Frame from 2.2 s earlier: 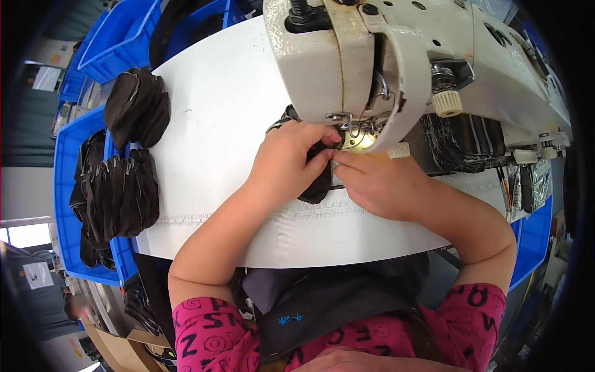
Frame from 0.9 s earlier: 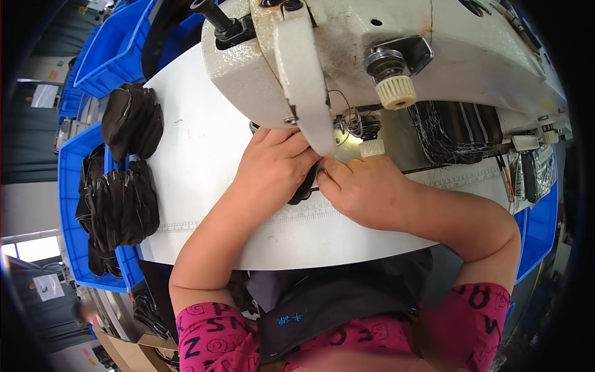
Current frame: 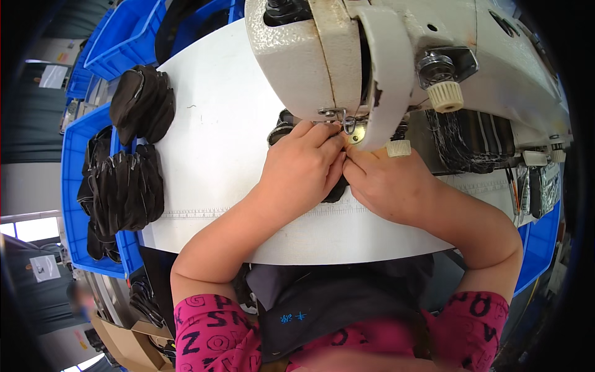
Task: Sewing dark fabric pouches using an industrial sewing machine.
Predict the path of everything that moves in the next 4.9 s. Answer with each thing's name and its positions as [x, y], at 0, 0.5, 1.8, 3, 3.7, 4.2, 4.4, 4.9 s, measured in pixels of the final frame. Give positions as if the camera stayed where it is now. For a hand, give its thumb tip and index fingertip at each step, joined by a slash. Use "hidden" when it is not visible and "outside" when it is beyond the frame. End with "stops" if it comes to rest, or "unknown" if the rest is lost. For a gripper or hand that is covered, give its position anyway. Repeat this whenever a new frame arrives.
dark pouch with plaid panel: [311, 155] [312, 151] [314, 158] [311, 134] [314, 117] [301, 131] [240, 200] hidden
left hand: [337, 157]/[346, 136] [342, 159]/[343, 134] [328, 179]/[337, 160] [330, 147]/[331, 123] [338, 131]/[339, 110] [338, 169]/[325, 125] [277, 227]/[259, 188] [192, 271]/[176, 262]
right hand: [361, 180]/[355, 166] [362, 173]/[360, 164] [359, 183]/[362, 179] [371, 166]/[356, 144] [367, 147]/[358, 130] [363, 146]/[354, 133] [373, 166]/[365, 156] [472, 130]/[475, 113]

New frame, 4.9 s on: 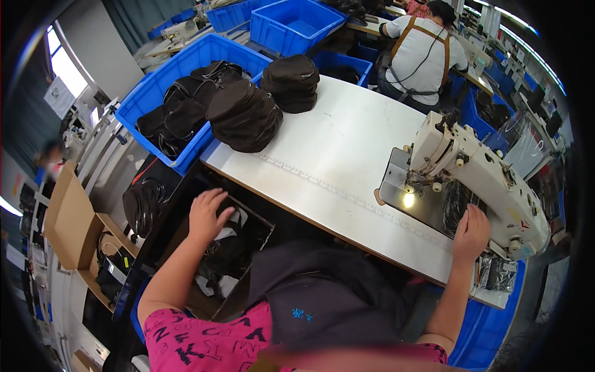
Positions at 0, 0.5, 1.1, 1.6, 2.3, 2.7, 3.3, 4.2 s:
dark zippered fabric pouch: [232, 102] [245, 106] [325, 186] [327, 203] [351, 245] [345, 274] [360, 266] [360, 251]
plaid fabric panel: [465, 206] [467, 207] [398, 218] [378, 200] [382, 196] stops
left hand: [231, 208]/[225, 192] [243, 101]/[240, 97] [324, 216]/[325, 207] [334, 184]/[329, 174] [354, 245]/[363, 225] [349, 257]/[342, 259] [339, 248]/[338, 249] [349, 204]/[356, 220]
right hand: [464, 214]/[469, 206] [468, 205]/[471, 205] [383, 234]/[391, 218] [365, 214]/[368, 196] [365, 239]/[360, 245] [354, 261]/[349, 268] [397, 247]/[385, 259] [369, 275]/[367, 280]

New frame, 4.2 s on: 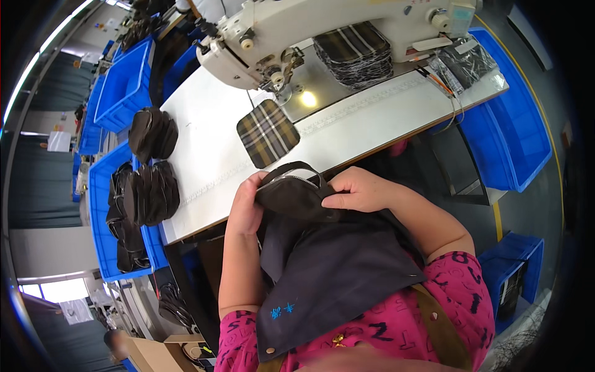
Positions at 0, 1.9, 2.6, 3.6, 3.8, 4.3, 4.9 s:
dark zippered fabric pouch: [296, 193] [262, 147] stops
plaid fabric panel: [268, 133] [288, 160] [287, 163] hidden hidden hidden hidden
left hand: [242, 176]/[270, 174] [277, 116]/[277, 112] [281, 123]/[278, 120] [276, 120]/[275, 114] [276, 119]/[274, 114] [276, 118]/[274, 113] [269, 120]/[264, 116]
right hand: [323, 205]/[333, 205] [299, 149]/[295, 134] [301, 147]/[293, 142] [306, 162]/[298, 154] [305, 161]/[296, 153] [305, 163]/[297, 153] [308, 155]/[298, 149]

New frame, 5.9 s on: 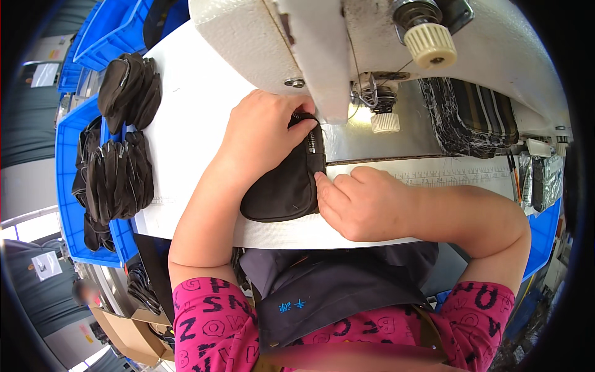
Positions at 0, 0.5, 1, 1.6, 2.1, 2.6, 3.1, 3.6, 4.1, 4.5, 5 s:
dark zippered fabric pouch: [284, 169] [293, 150] [295, 134] [286, 118] [288, 112] [287, 110] [285, 104] [285, 99] [285, 101] [282, 97] [282, 89]
left hand: [308, 123]/[302, 111] [314, 92]/[313, 76] [304, 82]/[303, 71] [311, 146]/[317, 125] [320, 135]/[322, 121] [319, 145]/[325, 119] [322, 131]/[320, 106] [317, 127]/[324, 111] [315, 127]/[321, 114] [317, 115]/[320, 103] [321, 100]/[320, 93]
right hand: [341, 209]/[331, 192] [353, 175]/[345, 161] [356, 155]/[348, 144] [350, 155]/[346, 144] [353, 153]/[346, 143] [346, 166]/[339, 146] [342, 158]/[340, 140] [344, 158]/[333, 137] [344, 158]/[332, 137] [342, 148]/[331, 124] [348, 116]/[344, 104]

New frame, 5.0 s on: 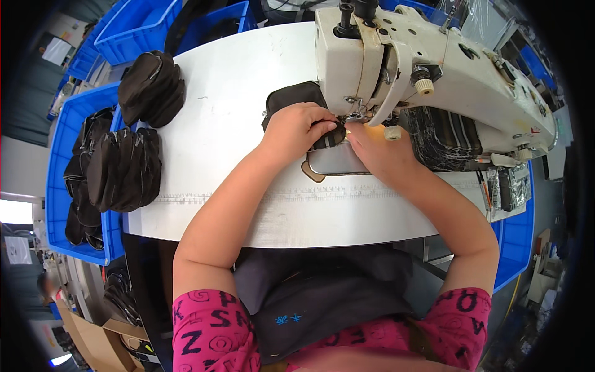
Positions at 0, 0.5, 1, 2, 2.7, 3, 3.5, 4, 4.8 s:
dark zippered fabric pouch: [301, 113] [302, 112] [303, 113] [301, 114] [300, 114] [298, 117] [299, 126] stops
left hand: [332, 126]/[330, 121] [322, 141]/[322, 124] [320, 133]/[320, 121] [329, 133]/[329, 124] [326, 137]/[338, 125] [323, 138]/[332, 126] [322, 135]/[326, 129] [322, 138]/[333, 130] [326, 138]/[331, 131]
right hand: [351, 141]/[349, 131] [351, 134]/[351, 127] [342, 135]/[347, 132] [342, 139]/[341, 126] [345, 142]/[341, 141] [350, 147]/[346, 145] [353, 168]/[344, 145] [354, 162]/[349, 152] [351, 168]/[350, 160]

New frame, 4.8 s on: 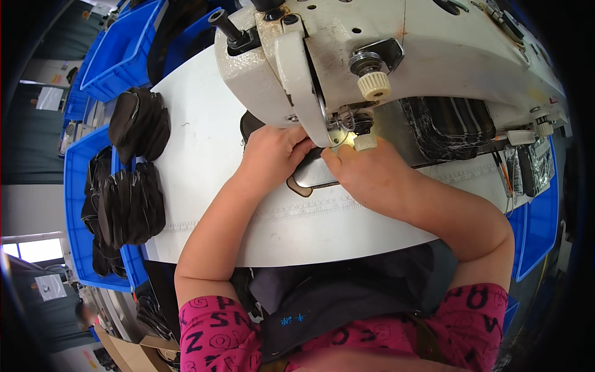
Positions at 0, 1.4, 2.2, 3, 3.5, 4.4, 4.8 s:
dark zippered fabric pouch: [277, 139] [273, 136] [276, 150] [276, 154] [274, 152] [283, 152] [280, 151]
left hand: [312, 143]/[316, 134] [308, 141]/[312, 132] [307, 179]/[312, 142] [302, 170]/[314, 149] [304, 167]/[321, 143] [307, 156]/[307, 136] [314, 151]/[310, 137]
right hand: [345, 171]/[341, 163] [346, 170]/[324, 148] [351, 168]/[329, 146] [343, 178]/[337, 168] [349, 178]/[342, 169] [340, 181]/[329, 169] [329, 184]/[325, 177]

